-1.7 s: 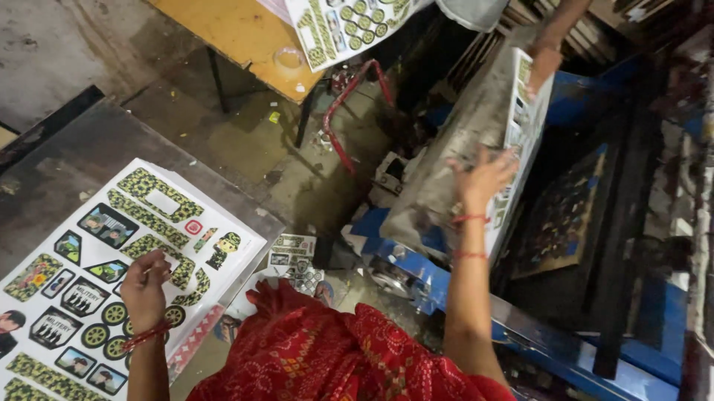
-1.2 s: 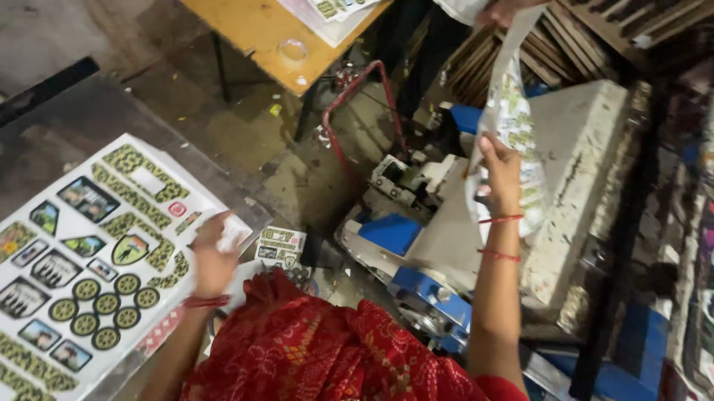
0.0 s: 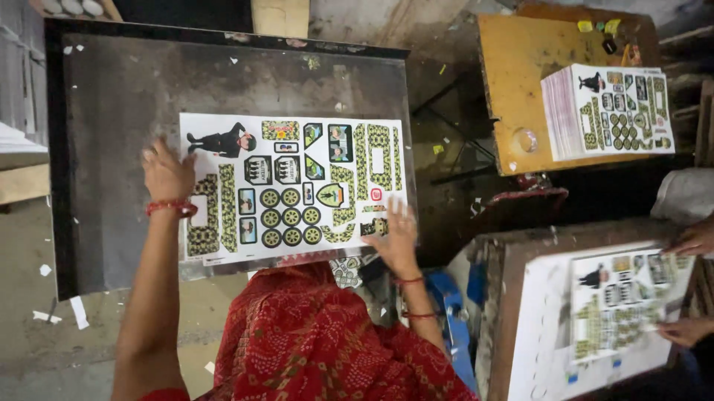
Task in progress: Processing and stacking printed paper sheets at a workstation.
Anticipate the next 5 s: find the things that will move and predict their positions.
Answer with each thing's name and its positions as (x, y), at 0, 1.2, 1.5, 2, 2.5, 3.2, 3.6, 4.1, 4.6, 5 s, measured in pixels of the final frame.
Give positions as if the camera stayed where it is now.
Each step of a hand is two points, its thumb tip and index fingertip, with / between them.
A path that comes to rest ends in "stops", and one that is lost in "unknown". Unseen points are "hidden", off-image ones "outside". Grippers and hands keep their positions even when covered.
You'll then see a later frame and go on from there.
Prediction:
printed sticker sheet: (292, 187) (309, 181) (309, 181) (309, 181) (309, 181) hidden hidden hidden hidden hidden
printed sticker sheet: (627, 303) hidden hidden hidden (550, 281) (277, 188) (287, 183) (298, 179) stops
printed sticker sheet: (623, 109) (623, 109) (623, 109) (623, 109) (623, 109) hidden hidden hidden outside (490, 232)
left hand: (198, 159)/(169, 140) (486, 264)/(468, 284) (517, 309)/(494, 323) (478, 299)/(480, 301) (468, 275)/(464, 266) (183, 140)/(169, 130) (204, 105)/(204, 106) (378, 203)/(386, 186) (447, 264)/(446, 254) (439, 246)/(432, 241)
right hand: (363, 239)/(390, 199) (442, 293)/(449, 282) (470, 333)/(480, 324) outside (492, 302)/(511, 295) (347, 241)/(366, 211) (370, 239)/(400, 213) (454, 310)/(453, 305) outside (460, 286)/(477, 273)

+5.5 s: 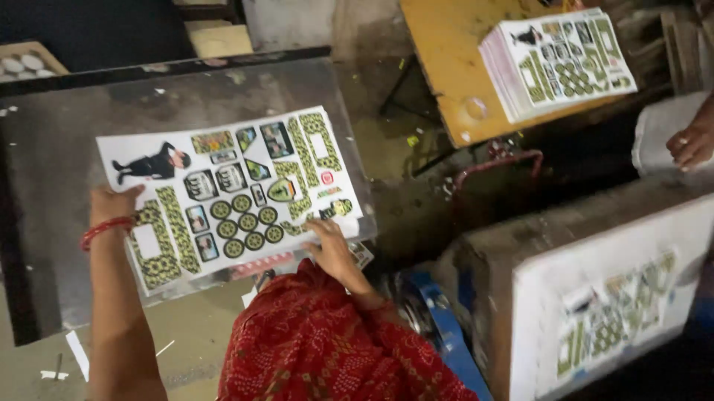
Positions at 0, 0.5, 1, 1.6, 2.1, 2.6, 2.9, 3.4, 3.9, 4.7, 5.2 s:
printed sticker sheet: (232, 195) (252, 198) (218, 181) (218, 181) (218, 181) hidden hidden hidden hidden hidden hidden
printed sticker sheet: (614, 317) hidden hidden (681, 356) (402, 200) (238, 206) (247, 200) (227, 184) (227, 184) (227, 184) hidden
printed sticker sheet: (567, 58) (567, 58) (567, 58) (567, 58) (567, 58) (567, 58) hidden hidden hidden (320, 181) (225, 209)
left hand: (144, 184)/(137, 184) (145, 144)/(145, 141) (284, 173)/(280, 153) (420, 270)/(426, 259) (323, 193)/(321, 181) (126, 173)/(108, 157) (140, 150)/(143, 147) (267, 175)/(254, 157) (400, 239)/(406, 224) (231, 164)/(224, 154) (107, 170)/(81, 149)
right hand: (305, 244)/(307, 222) (338, 228)/(353, 200) (397, 269)/(403, 260) (630, 370)/(631, 371) (395, 256)/(402, 240) (307, 246)/(320, 208) (339, 234)/(357, 205) (372, 277)/(381, 264) outside (365, 250)/(369, 232) (314, 249)/(340, 205)

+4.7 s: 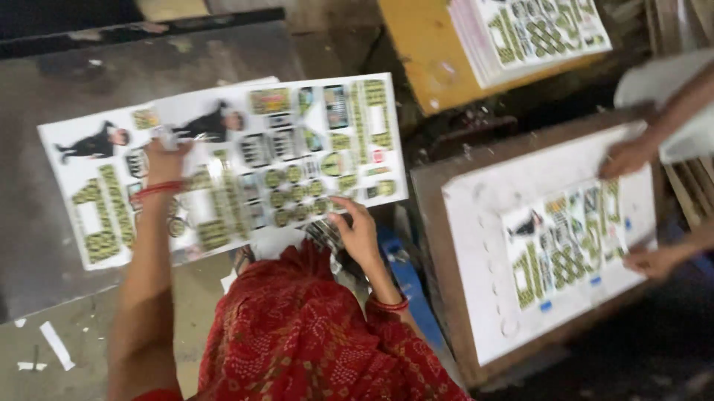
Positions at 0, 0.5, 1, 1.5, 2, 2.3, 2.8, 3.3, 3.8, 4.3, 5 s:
printed sticker sheet: (284, 158) (185, 193) (179, 187) (201, 182) (201, 182) (201, 182) hidden hidden hidden hidden hidden
printed sticker sheet: (563, 243) hidden hidden hidden (598, 288) (419, 200) (199, 210) (205, 206) (191, 188) stops
printed sticker sheet: (541, 28) (541, 28) (541, 28) (541, 28) (541, 28) (541, 28) (541, 28) (561, 114) (583, 209) (611, 331) (211, 190)
left hand: (193, 147)/(186, 138) (70, 164)/(40, 144) (115, 138)/(108, 129) (338, 205)/(344, 190) (408, 263)/(415, 253) (343, 195)/(345, 189) (89, 193)/(81, 195) (93, 160)/(99, 156) (286, 190)/(284, 167) (381, 255)/(385, 242) (127, 179)/(120, 181)
right hand: (329, 216)/(332, 199) (284, 225)/(305, 178) (298, 223)/(318, 192) (578, 370)/(555, 361) (512, 272)/(534, 280) (373, 241)/(381, 226) (259, 239)/(263, 212) (295, 232)/(311, 199) (378, 276)/(378, 271) (620, 364)/(603, 365) (284, 242)/(286, 226)

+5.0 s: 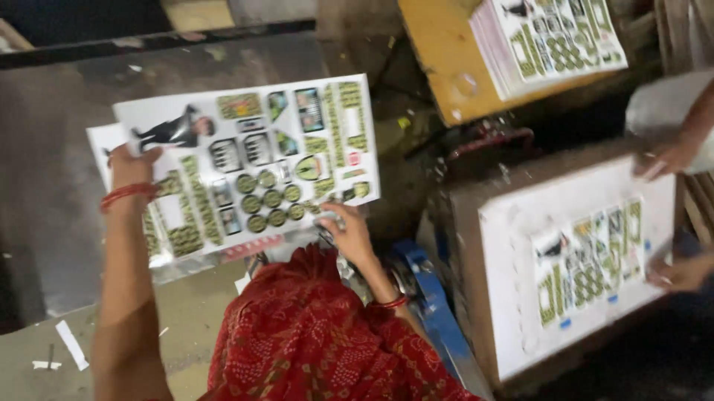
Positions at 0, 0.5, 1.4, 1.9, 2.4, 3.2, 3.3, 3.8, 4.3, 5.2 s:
printed sticker sheet: (251, 165) (217, 179) (230, 178) (230, 178) (230, 178) hidden hidden hidden hidden hidden
printed sticker sheet: (589, 262) hidden hidden (610, 292) (316, 166) (240, 189) (233, 184) (206, 173) (206, 173) hidden
printed sticker sheet: (558, 36) (558, 36) (558, 36) (558, 36) (558, 36) hidden hidden hidden (619, 312) (209, 195)
left hand: (166, 150)/(157, 151) (119, 140)/(116, 128) (357, 212)/(359, 193) (421, 266)/(427, 253) (229, 153)/(230, 146) (124, 136)/(127, 132) (127, 132)/(123, 130) (340, 201)/(342, 182) (433, 266)/(440, 254) (111, 173)/(102, 169)
right hand: (324, 220)/(325, 205) (321, 215)/(339, 176) (545, 345)/(531, 342) (535, 278)/(546, 288) (341, 221)/(344, 207) (320, 218)/(341, 186) (319, 219)/(341, 187) (459, 306)/(458, 306) (585, 314)/(586, 320) (276, 228)/(282, 200)

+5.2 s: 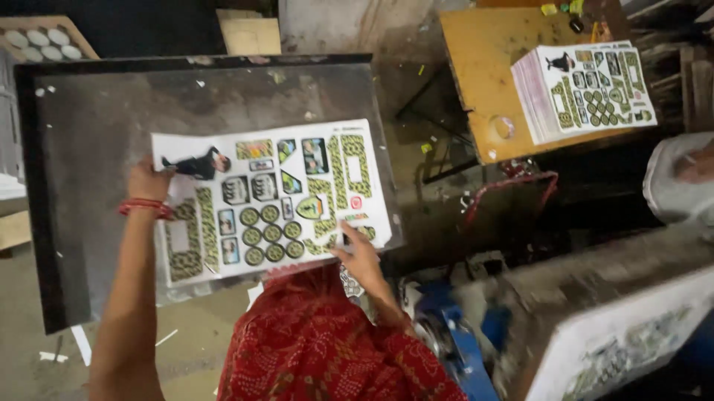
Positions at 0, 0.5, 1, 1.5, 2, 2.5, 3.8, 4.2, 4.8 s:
printed sticker sheet: (271, 203) (284, 193) (264, 194) (264, 194) (264, 194) hidden hidden hidden hidden
printed sticker sheet: (630, 348) (651, 375) (667, 396) outside (468, 248) (271, 202) (271, 197) (271, 197) hidden
printed sticker sheet: (597, 87) (597, 87) (597, 87) (597, 87) (597, 87) (597, 87) hidden (581, 310) (253, 201)
left hand: (175, 166)/(165, 161) (192, 132)/(196, 127) (383, 218)/(387, 199) (475, 300)/(481, 286) (395, 214)/(385, 211) (172, 165)/(153, 155) (440, 273)/(445, 259) (458, 286)/(458, 272) (181, 174)/(172, 170)
right hand: (336, 246)/(346, 219) (373, 241)/(396, 212) (449, 318)/(449, 309) outside (438, 286)/(446, 271) (348, 251)/(359, 233) unknown

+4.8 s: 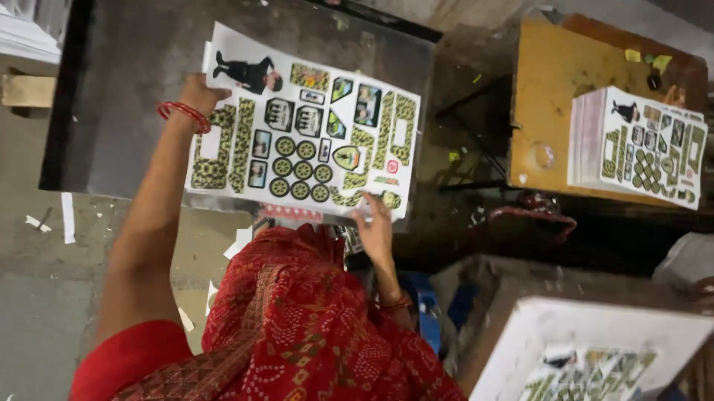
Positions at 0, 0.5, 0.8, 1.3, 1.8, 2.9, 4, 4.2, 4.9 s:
printed sticker sheet: (307, 134) (301, 142) (300, 143) (290, 139) (290, 139) (290, 139) (290, 139) (290, 139) hidden
printed sticker sheet: hidden hidden hidden hidden (594, 386) outside (450, 146) (440, 124) (302, 149)
left hand: (233, 93)/(225, 87) (232, 68)/(235, 64) (261, 69)/(252, 55) (426, 243)/(433, 225) (467, 306)/(476, 293) (386, 201)/(391, 193) (407, 199)/(421, 182) (328, 122)/(339, 112) (217, 72)/(212, 40)
right hand: (357, 215)/(367, 197) (372, 220)/(405, 199) (381, 235)/(412, 219) outside (541, 345)/(533, 347) outside (549, 262)/(533, 213) (460, 216)/(517, 194) (362, 218)/(397, 181)

